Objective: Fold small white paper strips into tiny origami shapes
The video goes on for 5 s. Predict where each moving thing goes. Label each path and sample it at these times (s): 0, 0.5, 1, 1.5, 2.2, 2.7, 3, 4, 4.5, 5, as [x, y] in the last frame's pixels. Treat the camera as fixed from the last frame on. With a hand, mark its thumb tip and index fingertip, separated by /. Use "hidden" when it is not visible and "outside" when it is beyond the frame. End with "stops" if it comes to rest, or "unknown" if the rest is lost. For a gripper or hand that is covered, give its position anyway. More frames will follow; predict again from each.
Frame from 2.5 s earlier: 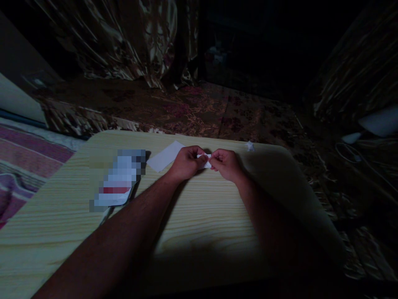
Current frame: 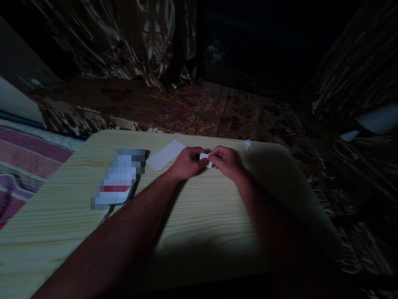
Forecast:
partly folded white origami paper: [206, 159] [206, 155] [203, 148] stops
left hand: [210, 161]/[207, 161] [210, 159]/[208, 159] [207, 154]/[204, 155] [206, 152]/[202, 154] [208, 156]/[206, 157] [206, 155]/[204, 157] [206, 155]/[204, 157] [206, 151]/[204, 156] stops

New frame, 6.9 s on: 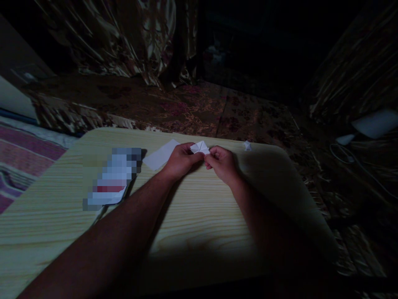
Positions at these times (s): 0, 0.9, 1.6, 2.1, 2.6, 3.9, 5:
partly folded white origami paper: [200, 148] [199, 147] [200, 147] [201, 149] [201, 149] [206, 156] [204, 159]

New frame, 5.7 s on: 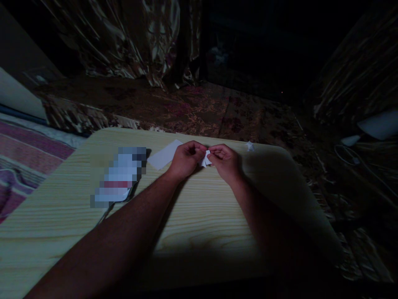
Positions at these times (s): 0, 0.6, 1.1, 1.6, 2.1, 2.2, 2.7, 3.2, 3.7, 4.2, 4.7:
partly folded white origami paper: [206, 158] [206, 158] [205, 161] [203, 158] [205, 149] [204, 149] stops
left hand: [208, 152]/[206, 150] [206, 151]/[205, 150] [208, 152]/[206, 150] [206, 156]/[206, 152] [211, 156]/[208, 152] [211, 156]/[208, 155] [209, 155]/[206, 157] [207, 155]/[205, 158] [207, 154]/[203, 158] [207, 153]/[205, 157] [206, 149]/[205, 155]
right hand: [208, 155]/[210, 150] [208, 156]/[210, 153] [208, 157]/[209, 155] [207, 159]/[208, 157] [212, 153]/[213, 152] [211, 153]/[213, 152] [211, 154]/[211, 153] [211, 154]/[211, 154] [211, 155]/[207, 157] [211, 156]/[207, 159] [211, 151]/[211, 155]

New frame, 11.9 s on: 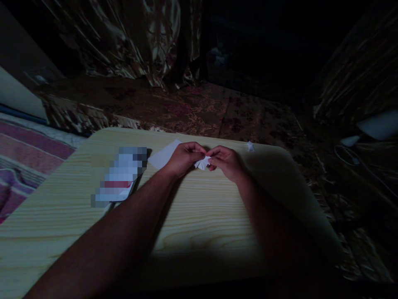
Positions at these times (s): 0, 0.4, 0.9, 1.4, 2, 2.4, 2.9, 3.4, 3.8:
left hand: [206, 156]/[205, 153] [208, 158]/[206, 155] [208, 162]/[208, 157] stops

